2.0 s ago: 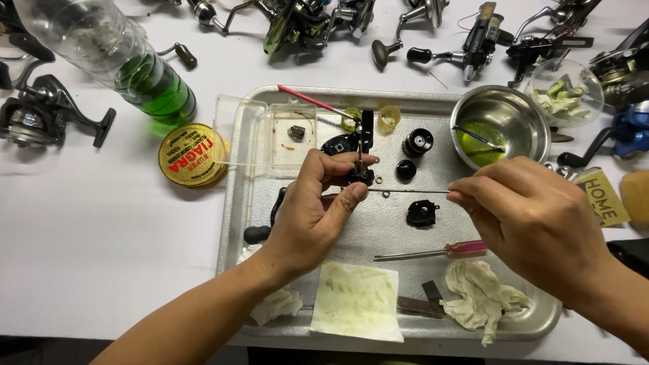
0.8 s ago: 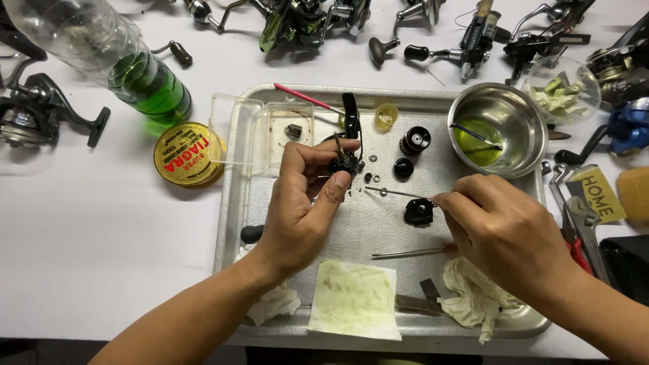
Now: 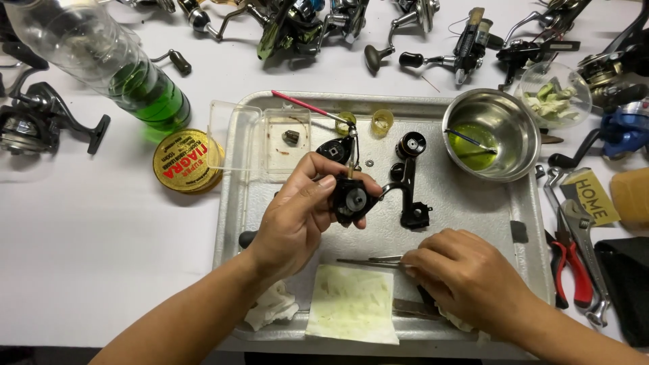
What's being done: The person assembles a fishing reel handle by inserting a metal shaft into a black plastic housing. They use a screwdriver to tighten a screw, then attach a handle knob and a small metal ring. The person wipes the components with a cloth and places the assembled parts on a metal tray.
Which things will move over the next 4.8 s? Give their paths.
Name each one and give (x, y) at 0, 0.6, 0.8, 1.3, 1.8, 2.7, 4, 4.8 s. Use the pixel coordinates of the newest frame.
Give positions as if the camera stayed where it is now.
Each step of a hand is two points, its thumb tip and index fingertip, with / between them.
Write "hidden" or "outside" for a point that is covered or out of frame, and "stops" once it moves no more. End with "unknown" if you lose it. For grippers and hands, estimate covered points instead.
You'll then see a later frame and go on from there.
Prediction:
black fishing reel body: (361, 197) (362, 235) (361, 237) (337, 216) (333, 217) (349, 228) (371, 245) (377, 232)
thin metal reel shaft: (352, 162) (387, 202) (387, 210) (422, 178) (411, 182) (400, 188) stops
silver drive gear: (355, 200) (356, 234) (354, 235) (330, 213) (326, 215) (345, 225) (377, 241) (388, 232)
left hand: (332, 180)/(340, 179) (352, 198)/(367, 209) (354, 199)/(371, 212) (331, 176)/(344, 190) (326, 177)/(339, 193) (348, 188)/(351, 202) (371, 210)/(364, 222) (377, 236)/(368, 213)
right hand: (409, 267)/(408, 262) (410, 199)/(398, 189) (403, 206)/(401, 206) (461, 169)/(459, 176) (431, 179)/(432, 175) (427, 193)/(433, 185) (393, 244)/(385, 235) (398, 235)/(398, 227)

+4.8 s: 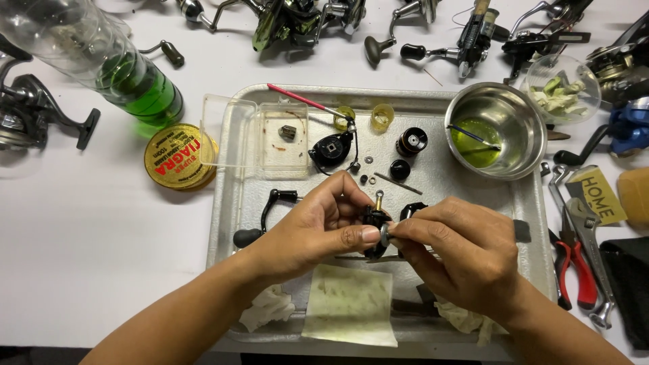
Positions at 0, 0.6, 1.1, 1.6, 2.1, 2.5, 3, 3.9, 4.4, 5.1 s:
black fishing reel body: (374, 232) (375, 232) (375, 232) (375, 234) (373, 226) (366, 222) (358, 230) (372, 226) (386, 231) (394, 252)
silver drive gear: (385, 234) (386, 233) (386, 235) (385, 236) (395, 223) (419, 205) (415, 185) (399, 191) stops
left hand: (374, 237)/(366, 213) (374, 236)/(365, 214) (373, 236)/(363, 213) (373, 234)/(362, 214) (370, 226)/(357, 207) (362, 213)/(350, 203) (363, 215)/(349, 208) (357, 210)/(357, 200) (370, 233)/(370, 209) (369, 245)/(372, 219)
right hand: (397, 237)/(396, 228) (398, 235)/(397, 228) (402, 239)/(397, 229) (396, 237)/(396, 230) (407, 226)/(409, 223) (433, 208)/(432, 208) (422, 186)/(425, 180) (435, 198)/(423, 196) (431, 219)/(424, 179) (435, 228)/(430, 195)

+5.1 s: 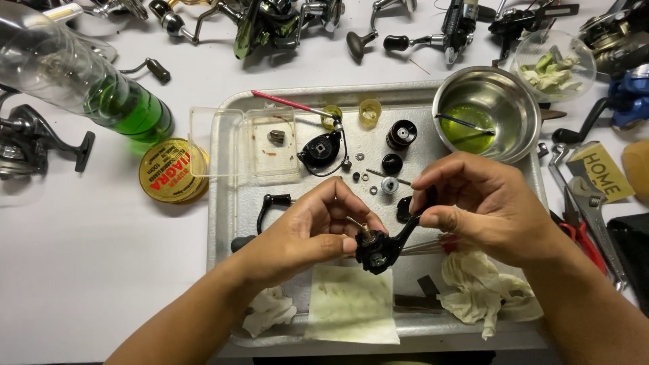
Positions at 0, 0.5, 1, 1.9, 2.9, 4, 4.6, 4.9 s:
black fishing reel body: (383, 248) (381, 249) (379, 250) (379, 248) (377, 244) (367, 236) (364, 221) (370, 254)
left hand: (356, 244)/(359, 217) (356, 234)/(357, 220) (357, 227)/(358, 220) (361, 223)/(358, 223) (361, 219)/(371, 221) (352, 209)/(360, 215) (353, 206)/(349, 197) (368, 235)/(371, 230)
right hand: (424, 221)/(416, 188) (420, 219)/(415, 187) (419, 218)/(411, 187) (419, 216)/(412, 190) (418, 219)/(418, 199) (406, 226)/(412, 208) (403, 223)/(404, 189) (384, 244)/(379, 222)

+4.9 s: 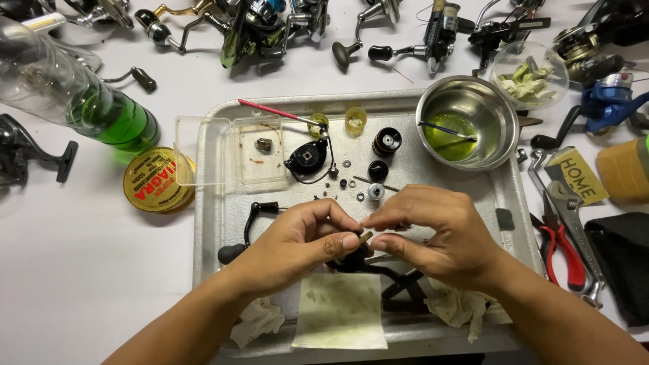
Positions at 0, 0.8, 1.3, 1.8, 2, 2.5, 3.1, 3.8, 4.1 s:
black fishing reel body: (357, 259) (352, 265) (351, 268) (342, 260) (339, 261) (331, 268) (331, 267) (333, 257) (336, 247)
left hand: (354, 240)/(358, 235) (351, 235)/(355, 244) (353, 242)/(357, 246) (350, 230)/(355, 239) (348, 228)/(351, 241) (346, 227)/(353, 251) (345, 228)/(347, 246) (347, 232)/(347, 237) (356, 252)/(353, 234)
right hand: (370, 248)/(365, 226) (364, 241)/(366, 239) (365, 242)/(369, 242) (362, 244)/(366, 238) (363, 245)/(367, 243) (361, 255)/(364, 248) (359, 254)/(365, 249) (359, 243)/(364, 240) (359, 240)/(359, 234)

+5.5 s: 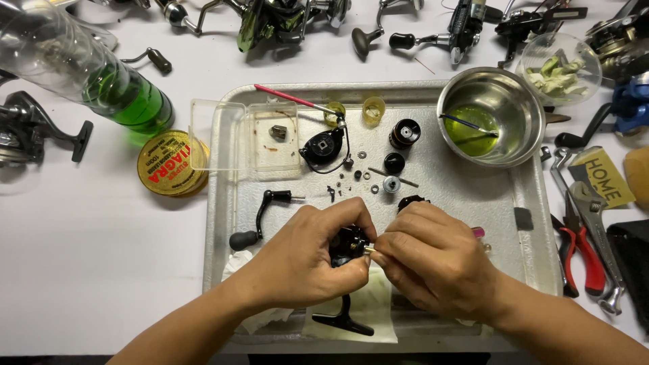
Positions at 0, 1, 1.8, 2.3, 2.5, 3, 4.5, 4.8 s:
black fishing reel body: (348, 249) (358, 237) (362, 250) (366, 252) (367, 249) (329, 203) (356, 216) (354, 217)
pink-handled screwdriver: (431, 242) (431, 242) (431, 242) (431, 242) (431, 242) (431, 242) (450, 242) (439, 237)
left hand: (365, 264)/(369, 247) (362, 246)/(378, 220) (354, 219)/(371, 222) (360, 223)/(374, 220) (360, 222)/(373, 218) (299, 179)/(315, 172) (342, 193)/(350, 199) (341, 192)/(347, 200)
right hand: (376, 256)/(381, 250) (385, 224)/(385, 221) (383, 227)/(383, 220) (385, 227)/(384, 220) (405, 215)/(398, 203) (466, 196)/(457, 194) (477, 256)/(481, 229) (463, 252)/(467, 227)

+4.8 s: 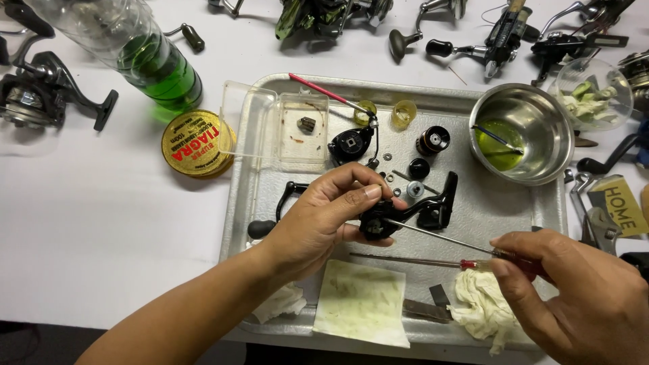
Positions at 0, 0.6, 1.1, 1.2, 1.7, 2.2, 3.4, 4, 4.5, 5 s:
black fishing reel body: (388, 218) (387, 217) (386, 218) (389, 222) (390, 223) (390, 223) (385, 209) (381, 201) (378, 201) (396, 261)
pink-handled screwdriver: (472, 246) (469, 243) (468, 240) (469, 240) (472, 242) (470, 240) (464, 245) (449, 253) (452, 266) (444, 282)
left hand: (377, 192)/(382, 199) (378, 190)/(382, 199) (381, 189)/(379, 201) (384, 195)/(380, 204) (383, 194)/(382, 205) (383, 193)/(382, 205) (377, 186)/(376, 193) (368, 174)/(366, 184) (367, 176)/(374, 177) (408, 238)/(412, 250)
right hand: (494, 265)/(497, 240) (486, 262)/(494, 236) (493, 258)/(494, 236) (488, 257)/(490, 233) (493, 256)/(493, 235) (487, 254)/(492, 234) (473, 267)/(478, 242) (454, 274)/(466, 250) (470, 278)/(466, 262) (453, 287)/(456, 275)

